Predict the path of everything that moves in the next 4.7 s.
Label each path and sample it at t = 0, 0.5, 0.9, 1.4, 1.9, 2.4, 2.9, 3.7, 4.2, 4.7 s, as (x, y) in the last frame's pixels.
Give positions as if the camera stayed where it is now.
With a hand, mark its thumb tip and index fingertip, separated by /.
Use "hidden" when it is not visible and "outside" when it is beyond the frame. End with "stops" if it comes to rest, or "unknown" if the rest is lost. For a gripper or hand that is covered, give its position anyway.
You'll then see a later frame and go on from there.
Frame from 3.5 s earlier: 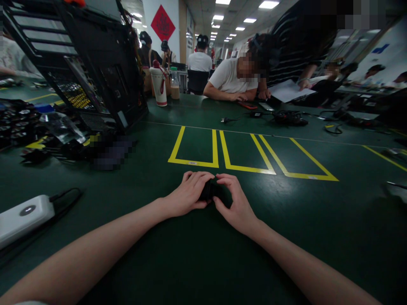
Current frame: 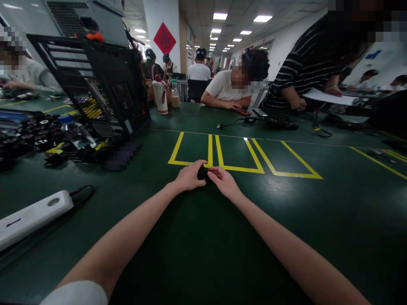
left hand: (205, 182)/(207, 165) (208, 183)/(208, 165) (208, 187)/(210, 166) (206, 190)/(207, 166) (204, 186)/(209, 167) stops
right hand: (210, 175)/(208, 172) (208, 175)/(205, 170) (207, 179)/(206, 171) stops

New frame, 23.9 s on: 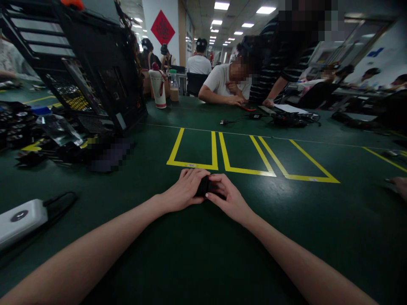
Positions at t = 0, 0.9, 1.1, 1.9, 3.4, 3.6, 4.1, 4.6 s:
small black plastic part: (203, 186) (204, 186) (204, 186) (205, 186) (205, 183) (206, 183) (205, 186) outside
left hand: (205, 198)/(213, 176) (205, 198)/(211, 176) (205, 198)/(212, 175) (204, 198)/(211, 175) (206, 191)/(206, 168) (206, 191)/(206, 167) (205, 198)/(203, 168) outside/(201, 289)
right hand: (208, 195)/(207, 182) (209, 194)/(207, 179) (209, 194)/(208, 183) (210, 195)/(208, 180) (214, 192)/(210, 179) (212, 192)/(209, 179) (212, 195)/(210, 180) outside

